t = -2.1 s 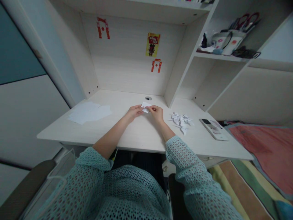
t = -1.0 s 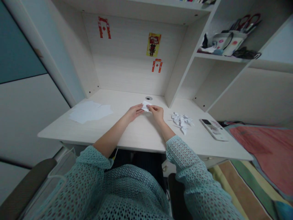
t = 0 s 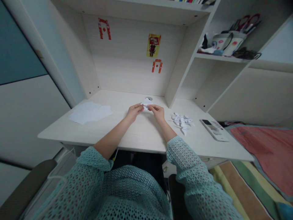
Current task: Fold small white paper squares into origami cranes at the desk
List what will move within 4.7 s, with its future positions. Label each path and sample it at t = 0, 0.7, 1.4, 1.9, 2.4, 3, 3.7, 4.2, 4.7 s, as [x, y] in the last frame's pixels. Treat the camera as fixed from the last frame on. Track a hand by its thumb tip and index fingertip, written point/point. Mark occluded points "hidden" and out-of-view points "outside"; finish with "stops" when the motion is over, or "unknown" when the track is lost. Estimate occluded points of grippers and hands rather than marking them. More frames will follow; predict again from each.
partly folded white origami paper: [146, 103] [147, 102] [147, 104] [147, 104] [147, 105] [146, 106] [146, 107] [148, 108] [147, 109]
left hand: [144, 106]/[144, 104] [143, 106]/[144, 105] [145, 108]/[145, 104] [146, 109]/[145, 106] [146, 109]/[146, 106] [147, 110]/[147, 111] [148, 110]/[147, 112] [148, 111]/[147, 111] [147, 110]/[146, 110]
right hand: [149, 106]/[147, 106] [149, 106]/[149, 106] [148, 107]/[148, 107] [149, 107]/[149, 106] [150, 107]/[155, 107] [148, 108]/[153, 105] [149, 108]/[151, 106] [152, 106]/[150, 105] [150, 107]/[150, 104]

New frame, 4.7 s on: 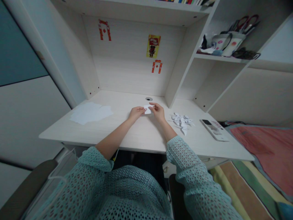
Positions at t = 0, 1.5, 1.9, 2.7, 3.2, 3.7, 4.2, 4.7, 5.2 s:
partly folded white origami paper: [147, 109] [146, 107] [146, 106] [146, 104] [146, 103] [146, 105] stops
left hand: [147, 110]/[146, 110] [145, 106]/[145, 106] [145, 107]/[145, 106] [145, 106]/[144, 106] [145, 106]/[144, 106] [144, 106]/[143, 106] [144, 105]/[143, 106] [146, 107]/[142, 106] [145, 107]/[138, 108]

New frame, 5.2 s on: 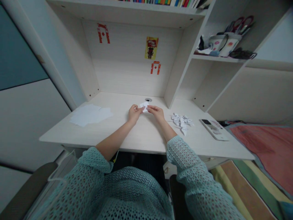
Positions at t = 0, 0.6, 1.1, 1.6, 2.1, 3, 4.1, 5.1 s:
left hand: [145, 108]/[138, 109] [143, 108]/[137, 108] [143, 108]/[136, 108] [143, 108]/[138, 105] [142, 108]/[140, 105] [145, 110]/[144, 108] [142, 107]/[142, 107] [143, 107]/[142, 106]

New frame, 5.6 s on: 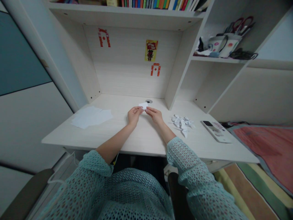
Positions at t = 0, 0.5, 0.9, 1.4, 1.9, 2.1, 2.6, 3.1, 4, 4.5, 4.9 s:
partly folded white origami paper: [143, 106] [143, 107] [143, 108] [143, 108] [144, 110] [143, 109] [142, 109] [145, 115] [145, 109] stops

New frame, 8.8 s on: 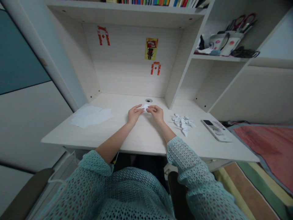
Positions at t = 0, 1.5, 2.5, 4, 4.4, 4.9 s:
left hand: [145, 110]/[143, 105] [147, 113]/[146, 115] [147, 114]/[146, 116] [147, 115]/[146, 118] [146, 114]/[144, 116] [142, 109]/[144, 109]
right hand: [148, 109]/[149, 108] [147, 110]/[147, 108] [146, 109]/[149, 115] [148, 108]/[149, 113] [147, 108]/[149, 112] [148, 108]/[147, 108]

